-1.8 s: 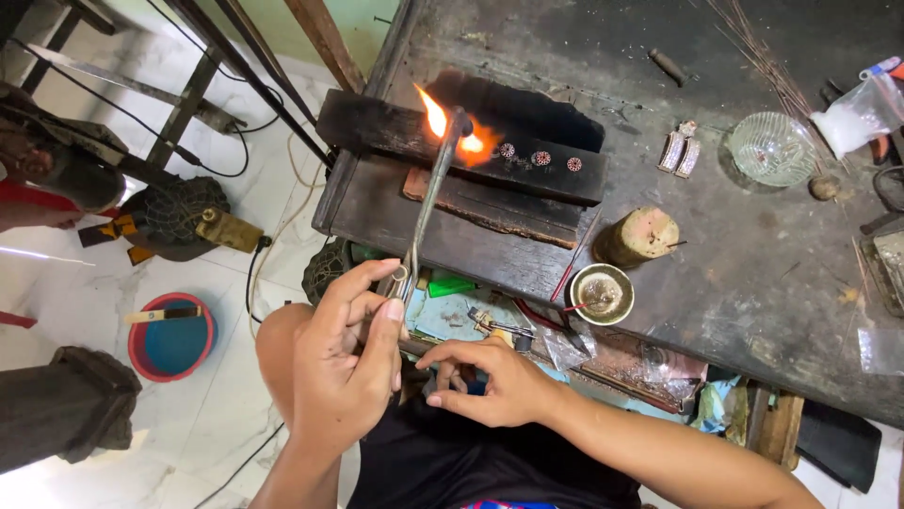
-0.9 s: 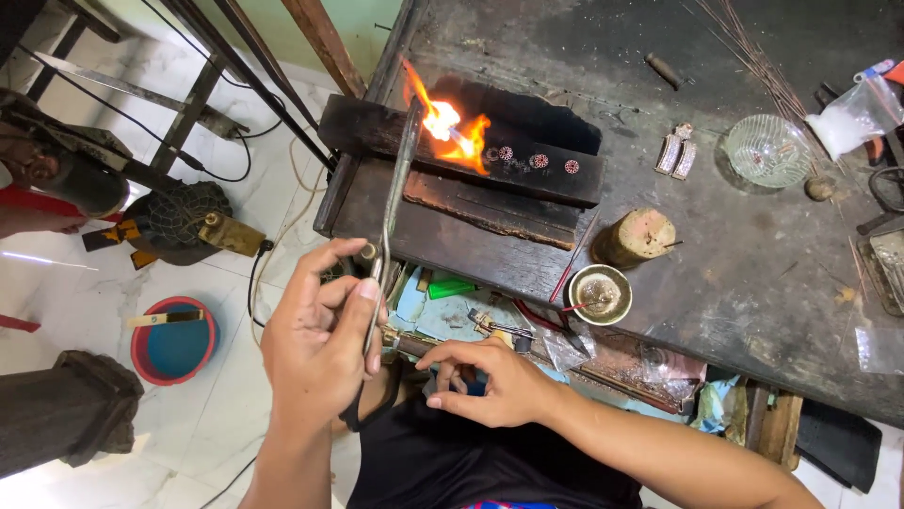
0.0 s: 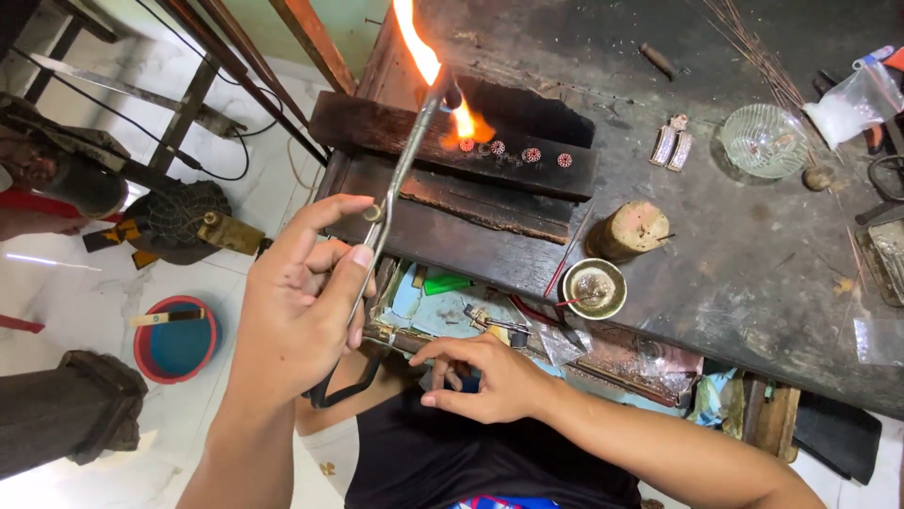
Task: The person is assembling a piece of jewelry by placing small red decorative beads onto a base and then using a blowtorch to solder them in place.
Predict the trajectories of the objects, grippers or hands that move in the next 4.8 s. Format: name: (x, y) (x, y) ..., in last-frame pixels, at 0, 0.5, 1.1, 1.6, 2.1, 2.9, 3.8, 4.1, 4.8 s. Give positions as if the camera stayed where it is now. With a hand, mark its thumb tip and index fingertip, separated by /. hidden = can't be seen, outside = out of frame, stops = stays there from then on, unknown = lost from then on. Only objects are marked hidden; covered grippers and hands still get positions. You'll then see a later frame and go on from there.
metal gas blowtorch: (391, 195) (427, 216) (444, 249) (439, 239) (442, 234) (439, 238) (442, 237) (441, 237) (446, 250)
left hand: (363, 250)/(373, 208) (395, 279)/(407, 235) (415, 310)/(421, 268) (414, 297)/(418, 252) (416, 295)/(420, 251) (416, 296)/(420, 252) (418, 298)/(421, 252) (417, 295)/(420, 254) (421, 313)/(423, 272)

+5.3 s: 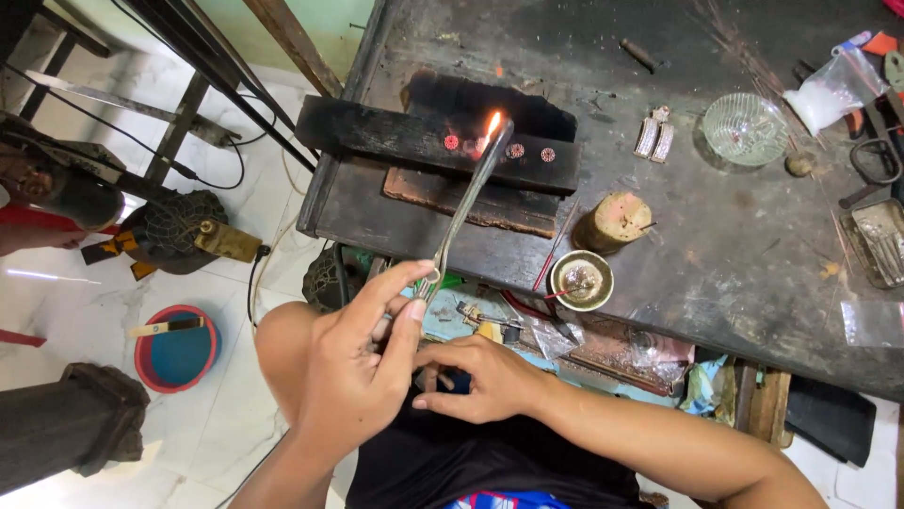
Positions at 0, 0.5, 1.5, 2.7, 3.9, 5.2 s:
metal gas blowtorch: (444, 246) (443, 222) (398, 233) (437, 248) (404, 192) (411, 245)
left hand: (415, 308)/(428, 268) (407, 281)/(424, 239) (375, 289)/(374, 251) (410, 315)/(414, 276) (375, 245)/(383, 205) (389, 310)/(387, 271)

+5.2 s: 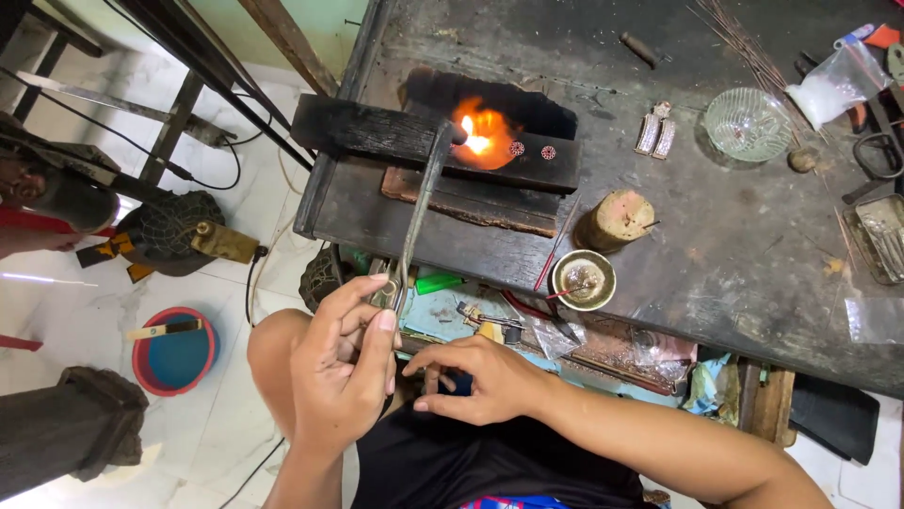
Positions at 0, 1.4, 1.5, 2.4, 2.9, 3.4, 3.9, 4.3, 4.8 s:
metal gas blowtorch: (407, 254) (465, 254) (453, 245) (439, 231) (439, 253) (422, 266) (385, 252) (370, 233) (352, 223)
left hand: (385, 321)/(383, 282) (427, 315)/(443, 280) (418, 307)/(434, 272) (399, 289)/(418, 252) (404, 316)/(417, 277) (402, 331)/(402, 295) (369, 308)/(363, 275) (354, 286)/(348, 250) (338, 277)/(328, 246)

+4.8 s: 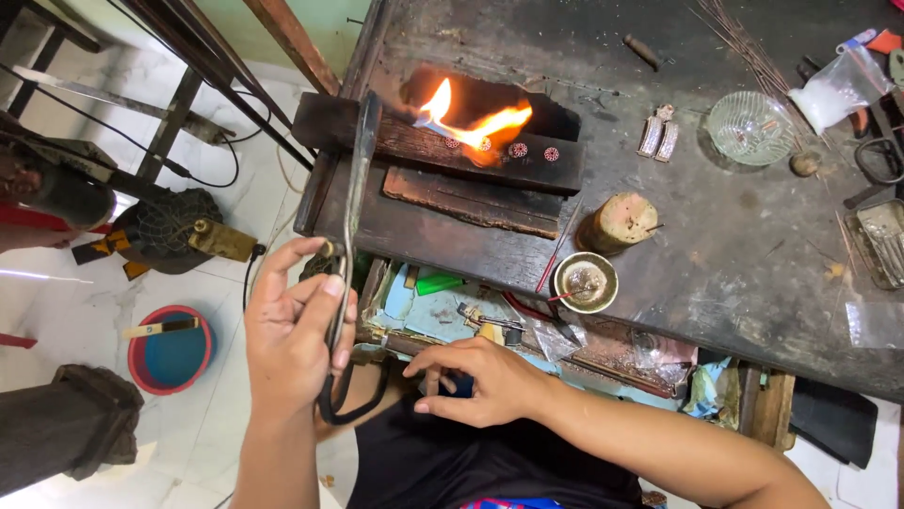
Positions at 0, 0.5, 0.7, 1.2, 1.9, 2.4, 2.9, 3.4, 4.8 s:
metal gas blowtorch: (349, 226) (341, 207) (349, 209) (371, 227) (414, 249) (451, 252) (456, 253) stops
left hand: (334, 281)/(325, 250) (319, 252)/(315, 216) (328, 261)/(324, 224) (345, 281)/(343, 245) (386, 306)/(387, 265) (426, 312)/(427, 269) (433, 316)/(437, 275) (436, 315)/(439, 276) (439, 310)/(443, 265)
right hand: (419, 410)/(405, 378) (418, 412)/(403, 380) (418, 412)/(403, 380) (417, 412)/(402, 380) (416, 414)/(403, 381) (417, 465)/(390, 412) (429, 489)/(382, 399) (434, 490)/(383, 421) (428, 363)/(437, 352)

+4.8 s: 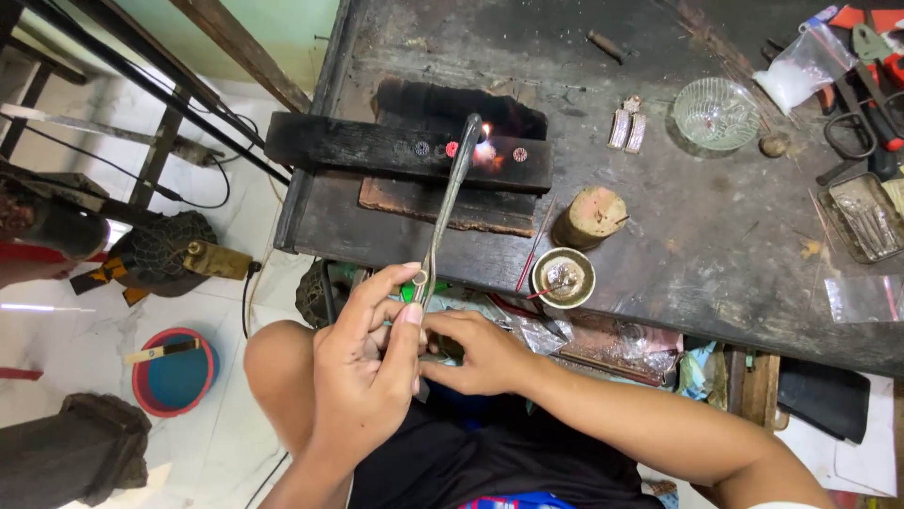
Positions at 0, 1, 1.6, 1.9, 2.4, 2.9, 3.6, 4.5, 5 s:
metal gas blowtorch: (432, 250) (446, 254) (429, 237) (423, 247) (432, 263) (444, 264) (461, 262) (402, 222) (404, 243)
left hand: (414, 311)/(415, 266) (423, 314)/(430, 275) (408, 294)/(413, 252) (404, 307)/(408, 263) (412, 328)/(414, 285) (420, 328)/(426, 286) (432, 316)/(450, 277) (379, 278)/(381, 238) (383, 303)/(382, 261)
right hand: (415, 364)/(424, 352) (413, 428)/(393, 389) (414, 431)/(388, 393) (416, 432)/(398, 394) (416, 431)/(417, 401) (417, 429)/(414, 396) (417, 430)/(393, 386) (413, 430)/(382, 389) (415, 430)/(381, 388)

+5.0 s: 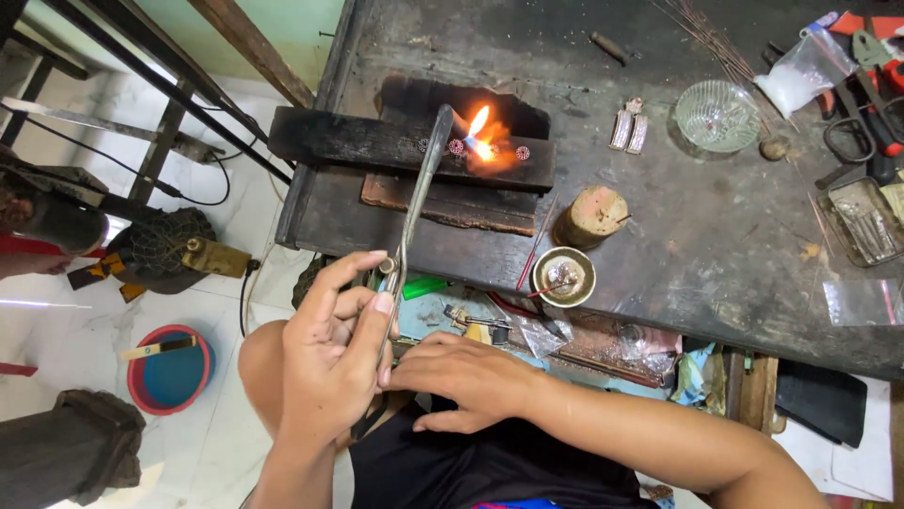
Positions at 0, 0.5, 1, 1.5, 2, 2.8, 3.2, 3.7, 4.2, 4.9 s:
metal gas blowtorch: (405, 240) (415, 256) (423, 263) (424, 261) (430, 263) (457, 268) (460, 264) (458, 262) (453, 265) (419, 270)
left hand: (384, 300)/(383, 258) (395, 315)/(392, 273) (402, 320)/(403, 278) (404, 321)/(406, 281) (408, 324)/(413, 284) (426, 327)/(440, 290) (429, 323)/(440, 287) (426, 320)/(440, 282) (423, 324)/(435, 289) (404, 325)/(401, 288)
right hand: (413, 429)/(380, 387) (413, 430)/(395, 393) (413, 429)/(404, 398) (412, 431)/(402, 399) (412, 429)/(408, 398) (414, 428)/(397, 396) (414, 428)/(396, 392) (415, 430)/(399, 394) (415, 430)/(397, 392) (413, 429)/(412, 399)

